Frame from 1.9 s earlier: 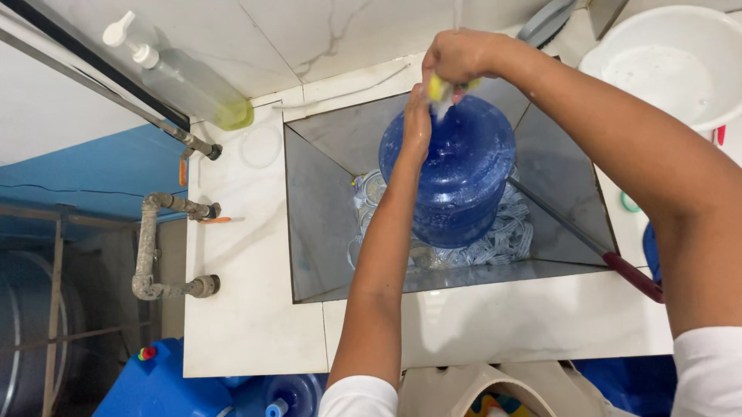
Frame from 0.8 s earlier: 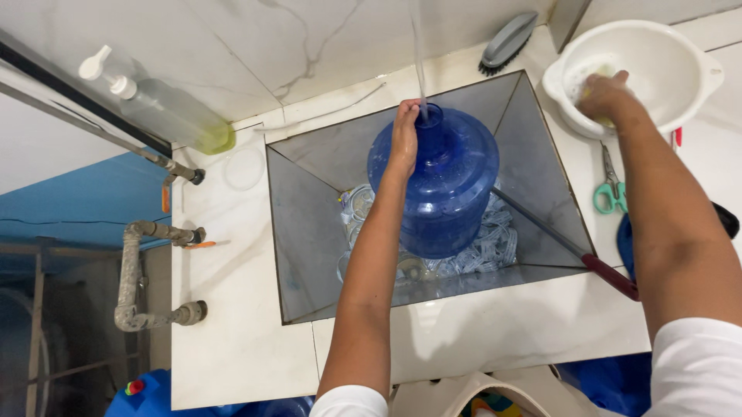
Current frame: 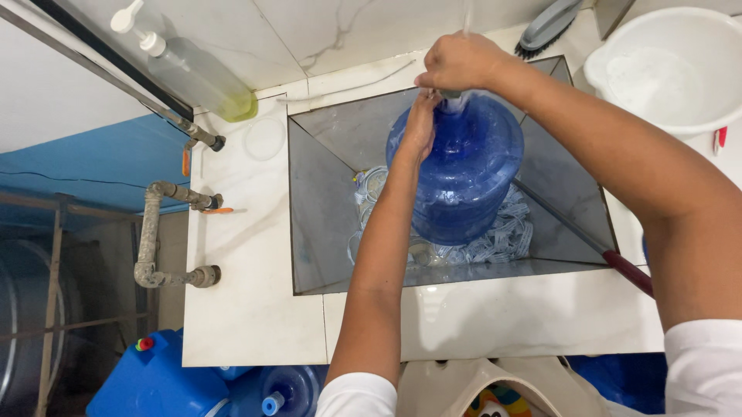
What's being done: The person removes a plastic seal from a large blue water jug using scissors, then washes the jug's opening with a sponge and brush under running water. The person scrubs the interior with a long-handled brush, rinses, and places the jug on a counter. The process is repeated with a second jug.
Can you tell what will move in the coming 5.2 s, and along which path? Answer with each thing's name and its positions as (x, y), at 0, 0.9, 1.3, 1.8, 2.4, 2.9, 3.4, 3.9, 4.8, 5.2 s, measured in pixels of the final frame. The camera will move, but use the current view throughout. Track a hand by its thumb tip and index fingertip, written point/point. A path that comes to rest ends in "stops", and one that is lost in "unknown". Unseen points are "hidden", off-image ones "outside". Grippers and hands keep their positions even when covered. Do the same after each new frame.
yellow sponge: (452, 91) (659, 128) stops
large blue water jug: (456, 168) (476, 173) (484, 176) (480, 195) (446, 236) (491, 302) (491, 309) (491, 278) (565, 336) (575, 343)
long-handled bottle brush with red grip: (568, 225) (568, 225) (568, 225) (570, 231) (637, 369) outside outside (674, 354) (615, 295) (616, 304)
left hand: (440, 85)/(445, 71) (465, 82)/(477, 82) (470, 87)/(477, 76) (475, 95)/(491, 94) (445, 116)/(462, 118) (587, 236)/(598, 239) (706, 373)/(638, 340) (605, 274)/(592, 265) (616, 283)/(612, 287) (630, 289)/(619, 287)
right hand: (418, 80)/(432, 81) (535, 48)/(526, 55) (461, 93)/(453, 107) (550, 227)/(550, 222) (586, 338)/(597, 328) outside outside (668, 396)/(658, 349) outside outside

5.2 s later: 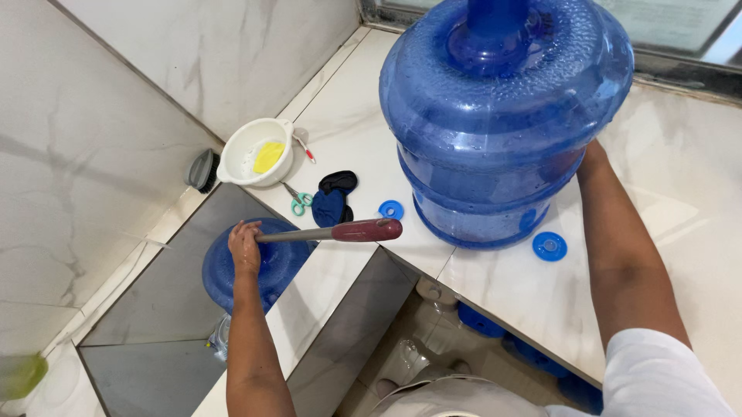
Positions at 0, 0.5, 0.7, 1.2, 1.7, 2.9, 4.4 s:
large blue water jug: (257, 266) (253, 271) (250, 273) (238, 279) (220, 293) (220, 345) (238, 358)
long-handled bottle brush with red grip: (304, 235) (305, 236) (306, 236) (314, 233) (290, 245) (333, 332) (348, 358)
left hand: (253, 218)/(264, 223) (251, 222)/(263, 224) (253, 222)/(266, 220) (252, 232)/(259, 228) (265, 249)/(240, 227) (395, 324)/(401, 307) (418, 366)/(425, 333)
right hand: (544, 80)/(530, 74) (553, 91)/(536, 85) (556, 84)/(536, 78) (646, 102)/(617, 78) (358, 249)/(378, 221) (413, 352)/(428, 337) (433, 375)/(444, 360)

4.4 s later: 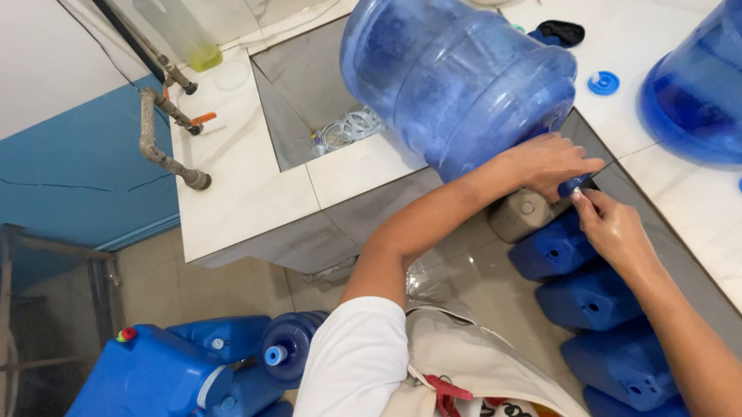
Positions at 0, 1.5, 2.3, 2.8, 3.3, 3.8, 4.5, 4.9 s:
large blue water jug: (460, 83) (470, 77) (455, 73) (452, 80) (483, 78) (474, 80) (483, 78) (488, 74)
long-handled bottle brush with red grip: (533, 141) (549, 186) (553, 200) (568, 170) (538, 149) (552, 141) (548, 124) (552, 122)
left hand: (554, 198)/(593, 168) (541, 204)/(577, 183) (524, 198)/(558, 179) (569, 174)/(583, 163) (548, 216)/(587, 197) (582, 180)/(603, 167) (571, 190)/(616, 161) (568, 191)/(616, 164)
right hand: (580, 199)/(586, 200) (612, 247)/(625, 261) (640, 286)/(639, 285) (649, 257)/(664, 269) (599, 215)/(602, 228) (610, 202)/(628, 206) (598, 193)/(605, 193) (600, 198)/(607, 204)

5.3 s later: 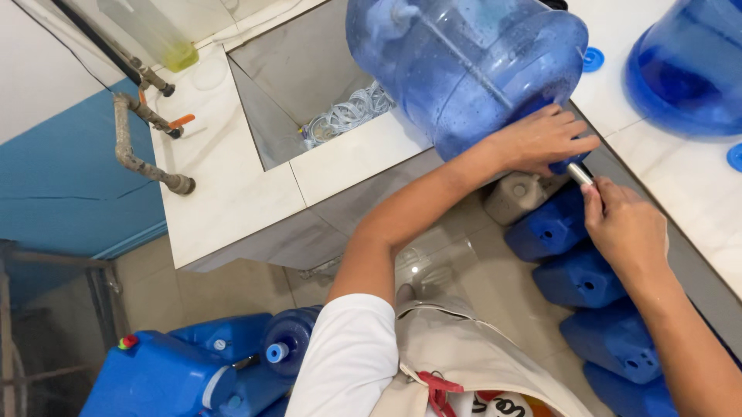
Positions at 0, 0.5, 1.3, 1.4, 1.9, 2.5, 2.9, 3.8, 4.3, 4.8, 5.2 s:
large blue water jug: (466, 60) (462, 61) (459, 60) (459, 62) (470, 62) (468, 53) (452, 52) (460, 63) (457, 63) (449, 70) (451, 59)
long-handled bottle brush with red grip: (533, 127) (530, 121) (541, 125) (540, 116) (546, 131) (547, 162) (552, 176) (539, 158) (535, 139) (541, 144) (559, 165)
left hand: (548, 175)/(592, 145) (539, 178)/(581, 147) (546, 172)/(592, 139) (548, 173)/(596, 137) (572, 155)/(592, 144) (544, 169)/(576, 149) (529, 173)/(569, 144) (552, 182)/(580, 157) (539, 178)/(586, 152) (553, 179)/(584, 152) (536, 178)/(578, 149)
right hand: (587, 184)/(598, 183) (567, 189)/(580, 187) (587, 186)/(594, 180) (591, 191)/(598, 176) (610, 191)/(606, 219) (637, 243)/(646, 265) (627, 263)/(624, 286) (590, 222)/(588, 252) (600, 207)/(604, 221) (599, 209)/(595, 218) (623, 230)/(621, 243)

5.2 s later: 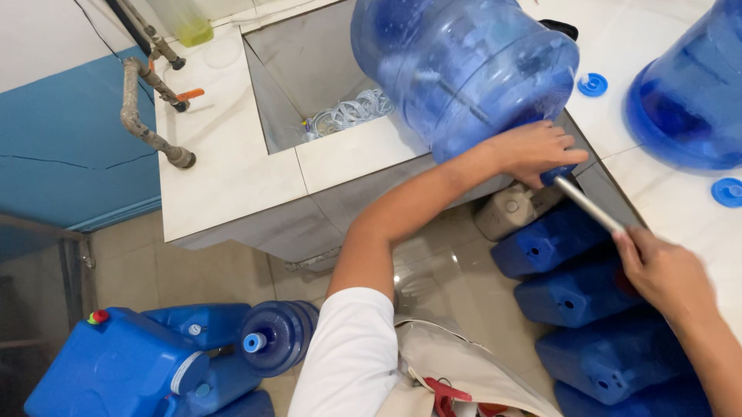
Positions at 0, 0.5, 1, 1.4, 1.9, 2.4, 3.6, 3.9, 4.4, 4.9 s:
large blue water jug: (466, 64) (473, 54) (483, 54) (472, 53) (472, 55) (471, 65) (482, 92) (496, 98) (494, 92) (488, 97)
long-handled bottle brush with red grip: (556, 177) (559, 189) (577, 205) (575, 225) (579, 224) (616, 245) (570, 266) (572, 266) (583, 265) (580, 268)
left hand: (534, 188)/(576, 163) (536, 186)/(575, 164) (547, 166)/(583, 138) (527, 162)/(560, 140) (539, 152)/(569, 130) (532, 160)/(573, 137) (542, 196)/(558, 193) (531, 198)/(549, 194) (525, 191)/(556, 184) (517, 193)/(545, 192)
right hand: (611, 244)/(608, 257) (615, 293)/(601, 306) (640, 321)/(626, 336) (640, 325)/(637, 337) (642, 332)/(637, 345) (701, 337)/(714, 345) (609, 325)/(591, 313) (600, 338)/(600, 319) (613, 340)/(613, 319) (615, 339)/(619, 310)

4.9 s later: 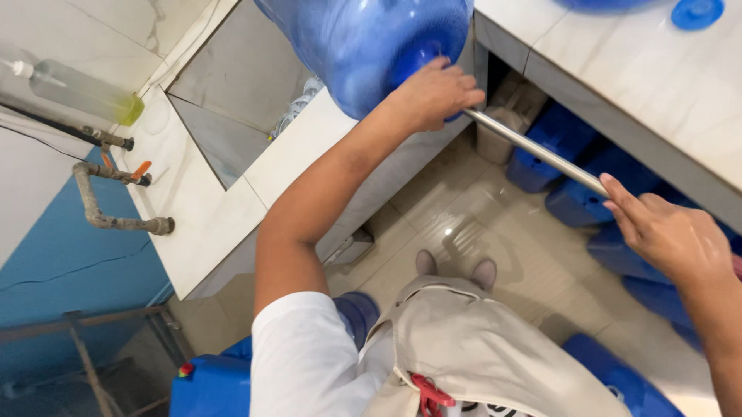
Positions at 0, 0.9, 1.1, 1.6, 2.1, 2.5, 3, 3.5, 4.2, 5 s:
large blue water jug: (371, 37) (369, 36) (366, 37) (358, 40) (357, 34) (376, 28) (407, 37) (393, 27) (365, 22) (372, 18)
long-handled bottle brush with red grip: (551, 159) (523, 182) (578, 144) (548, 157) (547, 153) (526, 178) (543, 158) (525, 185) (563, 133) (524, 159)
left hand: (448, 115)/(472, 102) (460, 93)/(480, 76) (454, 96)/(475, 76) (439, 118)/(469, 94) (437, 111)/(465, 97) (473, 95)/(494, 78) (490, 122)/(506, 110) (472, 99)/(489, 84) (446, 99)/(474, 79) (466, 77)/(481, 62)
right hand: (609, 214)/(604, 184) (586, 236)/(572, 219) (612, 217)/(605, 186) (589, 225)/(579, 197) (594, 220)/(587, 190) (575, 228)/(562, 209) (573, 208)/(567, 168) (575, 227)/(553, 226) (593, 195)/(589, 179) (583, 205)/(575, 206)

